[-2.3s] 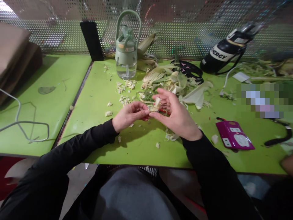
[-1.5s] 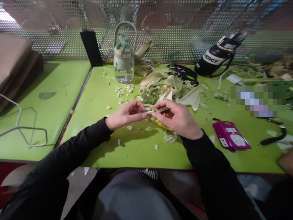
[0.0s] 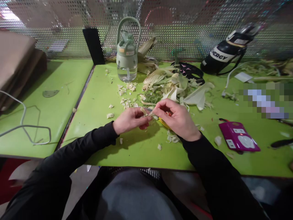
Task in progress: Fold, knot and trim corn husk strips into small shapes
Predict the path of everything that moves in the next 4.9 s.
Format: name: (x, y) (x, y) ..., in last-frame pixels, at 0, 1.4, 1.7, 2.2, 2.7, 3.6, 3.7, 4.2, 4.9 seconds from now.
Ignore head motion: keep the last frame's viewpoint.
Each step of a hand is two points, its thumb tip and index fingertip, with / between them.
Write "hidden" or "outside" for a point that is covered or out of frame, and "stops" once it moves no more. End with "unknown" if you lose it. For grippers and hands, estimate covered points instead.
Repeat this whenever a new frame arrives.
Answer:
knotted corn husk strips: (149, 114) (149, 109) (148, 110) (144, 105) (143, 106) (148, 106) (148, 107) (147, 110) (153, 118)
left hand: (155, 121)/(151, 120) (150, 111)/(148, 107) (152, 110)/(146, 109) (149, 109)/(143, 103) (150, 109)/(145, 105) (147, 111)/(150, 106) (146, 111)/(150, 107) (147, 113)/(150, 111) (153, 120)/(155, 118)
right hand: (152, 109)/(153, 110) (152, 108)/(154, 107) (155, 108)/(158, 105) (144, 114)/(150, 120) (144, 120)/(149, 127) (150, 109)/(151, 107) (151, 109)/(151, 110) (151, 108)/(154, 108) (153, 107)/(155, 111)

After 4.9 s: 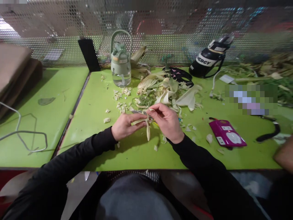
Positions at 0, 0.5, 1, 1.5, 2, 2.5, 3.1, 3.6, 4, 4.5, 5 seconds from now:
knotted corn husk strips: (147, 120) (144, 110) (144, 112) (145, 114) (145, 113) (145, 121) (145, 115) (147, 120) (143, 107) (143, 114) (140, 107)
left hand: (147, 122)/(150, 120) (145, 114)/(145, 109) (142, 114)/(143, 110) (146, 115)/(144, 116) (146, 113)/(145, 114) (151, 128)/(148, 127) (146, 114)/(147, 111) (148, 121)/(148, 119) (142, 107)/(141, 102) (145, 112)/(144, 111) (140, 107)/(140, 104)
right hand: (147, 110)/(149, 113) (147, 110)/(147, 113) (145, 112)/(147, 113) (146, 112)/(152, 119) (153, 109)/(153, 113) (142, 116)/(144, 119) (149, 109)/(150, 110) (149, 112)/(151, 115) (151, 111)/(154, 116) (139, 124)/(144, 133) (144, 111)/(146, 113)

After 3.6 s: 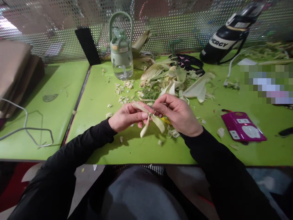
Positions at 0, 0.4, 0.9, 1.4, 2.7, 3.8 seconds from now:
knotted corn husk strips: (150, 114) (145, 100) (146, 108) (142, 101) (146, 105) (150, 113)
left hand: (150, 115)/(151, 114) (144, 101)/(143, 95) (148, 106)/(147, 105) (142, 100)/(143, 97) (144, 106)/(144, 104) (151, 115)/(152, 119)
right hand: (152, 105)/(155, 109) (154, 104)/(158, 110) (141, 118)/(147, 128) (147, 105)/(149, 106) (151, 109)/(151, 107) (150, 105)/(152, 109)

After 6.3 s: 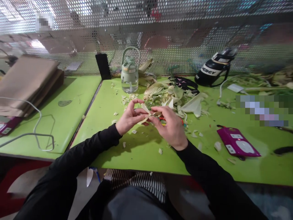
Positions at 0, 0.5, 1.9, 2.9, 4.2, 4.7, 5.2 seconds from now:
left hand: (149, 114)/(142, 103) (147, 117)/(144, 117) (147, 121)/(148, 121) (144, 117)/(147, 115) (145, 115)/(143, 114) (146, 114)/(142, 112) (147, 116)/(140, 110)
right hand: (152, 116)/(152, 108) (149, 115)/(150, 115) (146, 119)/(147, 121) (151, 110)/(155, 114) (159, 109)/(159, 107) (153, 115)/(152, 110) (152, 117)/(148, 115)

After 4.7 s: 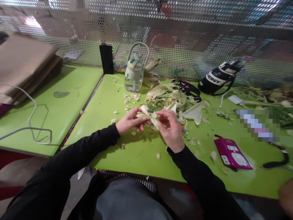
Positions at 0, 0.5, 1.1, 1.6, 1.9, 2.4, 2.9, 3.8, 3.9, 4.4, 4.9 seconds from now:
knotted corn husk strips: (149, 116) (149, 118) (150, 123) (147, 121) (146, 121) (146, 120) (145, 120) (149, 118) (148, 119) stops
left hand: (149, 118)/(144, 114) (150, 120)/(143, 112) (149, 120)/(145, 117) (146, 116)/(139, 110) (145, 116)/(137, 111) (147, 116)/(139, 111) (146, 119)/(140, 107) (148, 121)/(144, 117) (148, 122)/(144, 118) stops
right hand: (156, 119)/(155, 114) (155, 121)/(151, 119) (150, 127)/(145, 124) (149, 125)/(146, 122) (147, 127)/(143, 124) (148, 124)/(146, 123) (146, 125)/(144, 125) (154, 121)/(152, 120) stops

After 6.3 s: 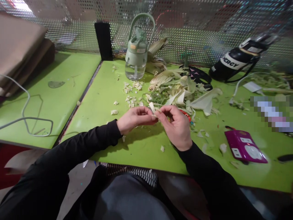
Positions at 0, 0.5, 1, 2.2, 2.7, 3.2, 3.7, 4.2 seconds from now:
left hand: (158, 118)/(151, 116) (153, 112)/(148, 112) (159, 115)/(152, 115) (153, 114)/(152, 112) (151, 113)/(150, 110) (151, 112)/(149, 110) (150, 115)/(152, 111) (151, 108)/(147, 109)
right hand: (156, 111)/(159, 113) (156, 114)/(152, 115) (158, 113)/(160, 112) (157, 114)/(156, 114) (156, 114)/(153, 114) (155, 114)/(152, 114) (155, 112)/(154, 113) (155, 113)/(155, 113)

